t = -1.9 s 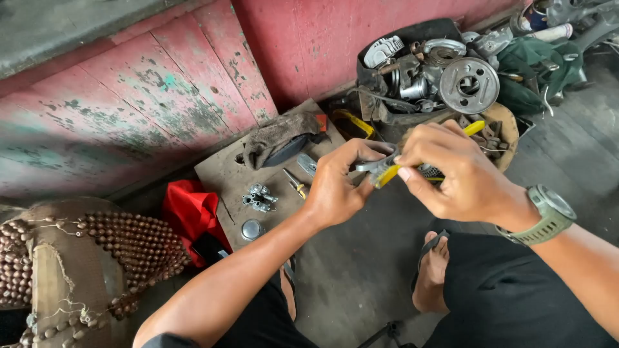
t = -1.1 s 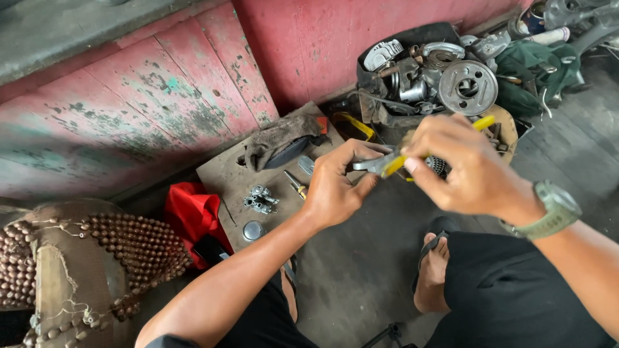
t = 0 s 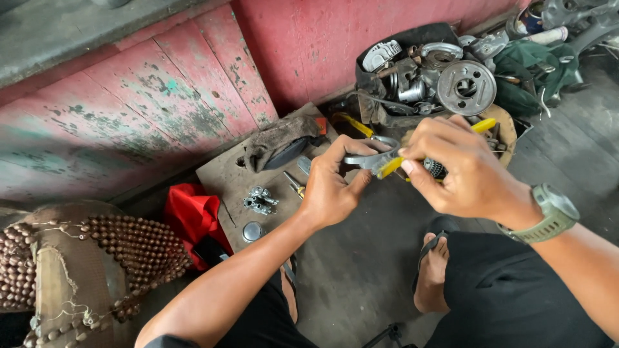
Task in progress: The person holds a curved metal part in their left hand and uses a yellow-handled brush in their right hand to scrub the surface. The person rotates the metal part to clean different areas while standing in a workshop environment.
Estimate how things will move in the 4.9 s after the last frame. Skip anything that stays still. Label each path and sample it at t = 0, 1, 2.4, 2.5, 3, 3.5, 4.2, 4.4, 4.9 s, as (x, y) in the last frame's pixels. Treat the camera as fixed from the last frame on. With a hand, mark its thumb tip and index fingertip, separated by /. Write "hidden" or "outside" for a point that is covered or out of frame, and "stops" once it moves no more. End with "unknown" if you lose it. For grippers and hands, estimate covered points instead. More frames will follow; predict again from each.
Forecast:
curved gray metal part: (377, 161) (372, 155) (360, 141) (359, 138) (366, 138) (364, 135) (370, 133) stops
left hand: (368, 169)/(372, 155) (367, 157)/(365, 150) (364, 151)/(351, 115) (359, 147)/(344, 110) (372, 153)/(370, 145) (369, 147)/(375, 143) (371, 142)/(379, 130) (375, 148)/(380, 128) (377, 146)/(383, 127)
right hand: (404, 162)/(407, 164) (406, 155)/(408, 159) (398, 152)/(400, 148) (401, 150)/(405, 147) (401, 149)/(402, 144) (405, 150)/(407, 147) (404, 144)/(403, 145) (405, 142)/(406, 143) (410, 145)/(410, 145)

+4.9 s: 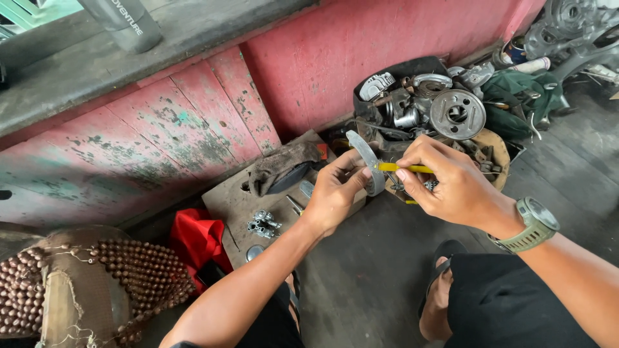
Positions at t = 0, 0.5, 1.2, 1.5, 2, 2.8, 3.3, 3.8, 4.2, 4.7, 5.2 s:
curved gray metal part: (369, 159) (370, 159) (365, 156) (370, 158) (380, 160) (381, 156) (387, 160) (389, 164) (386, 160) (396, 169) (389, 162)
yellow-handled wire brush: (428, 170) (427, 171) (424, 178) (426, 179) (432, 184) (440, 189) (442, 189) (446, 194) (442, 197) (441, 201) (443, 202)
left hand: (372, 169)/(378, 152) (370, 168)/(374, 152) (365, 164)/(370, 145) (370, 163)/(377, 145) (377, 166)/(382, 145) (377, 166)/(382, 142) (383, 172)/(389, 148) (387, 173)/(390, 151) (384, 168)/(389, 152) (392, 183)/(398, 163) (387, 175)/(391, 152)
right hand: (402, 167)/(402, 167) (401, 169)/(399, 167) (403, 172)/(398, 173) (403, 171)/(397, 170) (409, 176)/(401, 176) (414, 179)/(411, 186) (415, 179)/(417, 185) (418, 180)/(429, 190) (413, 187)/(423, 196) (413, 192)/(423, 201) (420, 194)/(429, 202)

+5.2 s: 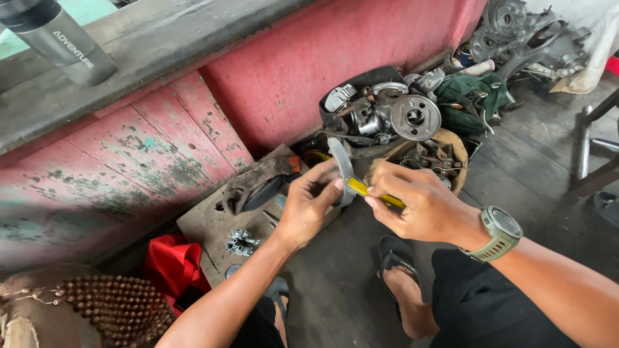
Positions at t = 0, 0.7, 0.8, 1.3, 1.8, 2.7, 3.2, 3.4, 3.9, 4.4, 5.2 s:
curved gray metal part: (345, 168) (344, 169) (344, 170) (348, 173) (338, 168) (341, 171) (329, 165) stops
yellow-handled wire brush: (394, 201) (390, 200) (389, 200) (386, 201) (385, 203) (380, 207) (376, 206) stops
left hand: (344, 181)/(347, 159) (341, 179)/(346, 160) (344, 182)/(348, 161) (345, 189)/(348, 166) (336, 178)/(341, 159) (339, 185)/(340, 164) (326, 174)/(327, 152) (331, 178)/(330, 158) (334, 180)/(334, 157) (337, 186)/(335, 161) (332, 183)/(326, 149)
right hand: (372, 195)/(381, 202) (366, 193)/(377, 201) (364, 193)/(375, 202) (361, 192)/(374, 202) (361, 193)/(373, 202) (356, 194)/(365, 202) (353, 193)/(364, 202) stops

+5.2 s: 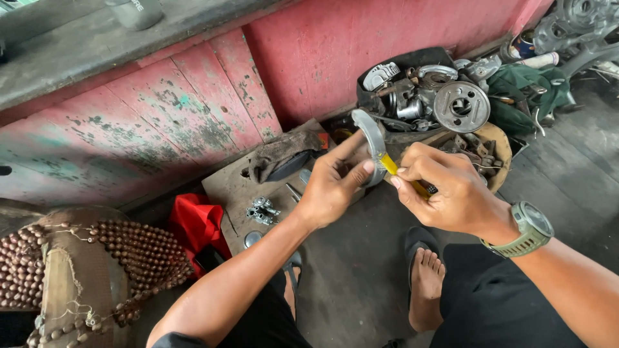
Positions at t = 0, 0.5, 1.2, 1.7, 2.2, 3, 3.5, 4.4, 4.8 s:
curved gray metal part: (376, 144) (375, 147) (374, 145) (375, 147) (363, 138) (366, 144) (349, 153) (265, 197) (272, 196)
yellow-handled wire brush: (421, 190) (417, 191) (416, 192) (415, 192) (416, 191) (421, 171) (401, 173) (306, 197) (315, 197)
left hand: (373, 164)/(371, 127) (370, 166)/(366, 128) (372, 168)/(372, 131) (371, 169)/(373, 136) (361, 156)/(361, 125) (377, 158)/(369, 162) (300, 188)/(308, 184) (263, 291)/(266, 303) (265, 294)/(266, 304)
right hand: (396, 174)/(406, 184) (392, 175)/(401, 186) (389, 177)/(399, 187) (389, 178)/(397, 188) (390, 177)/(399, 186) (388, 168)/(398, 152) (369, 171)/(381, 157) (284, 208)/(288, 197) (293, 208)/(299, 196)

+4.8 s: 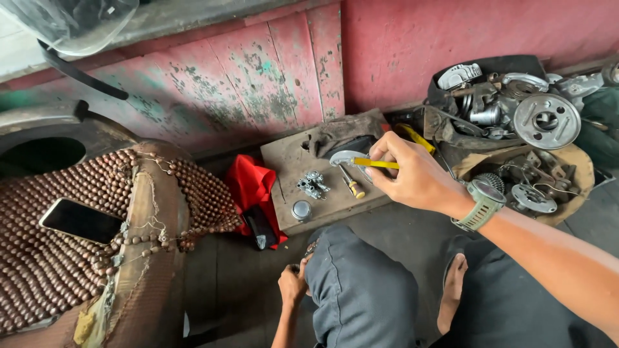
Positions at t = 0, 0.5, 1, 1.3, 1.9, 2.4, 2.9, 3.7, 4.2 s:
curved gray metal part: (353, 158) (358, 159) (356, 160) (356, 158) (363, 160) (395, 150) (433, 122) (422, 123) (437, 135)
yellow-handled wire brush: (394, 166) (402, 169) (399, 170) (399, 169) (406, 170) (443, 167) (476, 161) (498, 165) (501, 165)
left hand: (305, 260)/(302, 271) (304, 261)/(304, 279) (303, 265)/(302, 278) (303, 270)/(304, 286) (300, 276)/(299, 279) (286, 219)/(283, 225) (437, 132)/(446, 141) (418, 128)/(428, 137) (435, 144)/(438, 155)
right hand: (370, 173)/(379, 162) (377, 176)/(386, 164) (374, 176)/(384, 166) (373, 175)/(382, 164) (381, 175)/(391, 166) (414, 165)/(424, 153) (448, 148)/(465, 135) (462, 156)/(468, 156) (469, 153)/(472, 157)

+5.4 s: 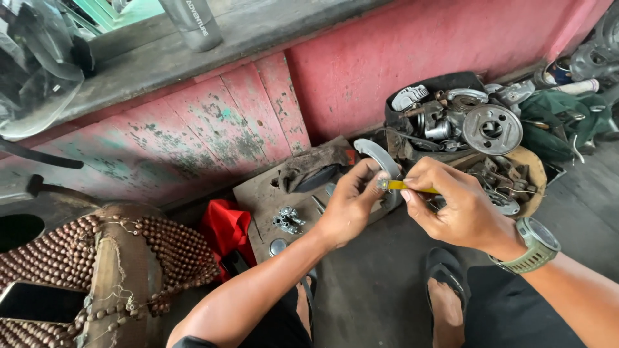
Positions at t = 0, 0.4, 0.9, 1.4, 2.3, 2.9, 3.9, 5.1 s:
curved gray metal part: (385, 161) (376, 162) (375, 164) (374, 164) (381, 165) (387, 162) (398, 172) (395, 173)
yellow-handled wire brush: (435, 190) (431, 186) (427, 194) (427, 197) (435, 198) (440, 196) (459, 180) (455, 179)
left hand: (386, 175)/(394, 178) (376, 175)/(390, 162) (374, 180)/(387, 167) (374, 181)/(382, 163) (378, 179)/(385, 169) (385, 175)/(394, 159) (392, 175)/(404, 166) (388, 170)/(405, 162)
right hand: (404, 189)/(410, 192) (404, 187)/(410, 187) (400, 193)/(408, 190) (398, 195)/(405, 190) (406, 196)/(410, 195) (408, 185)/(412, 188) (431, 187)/(425, 190) (413, 192)/(421, 201)

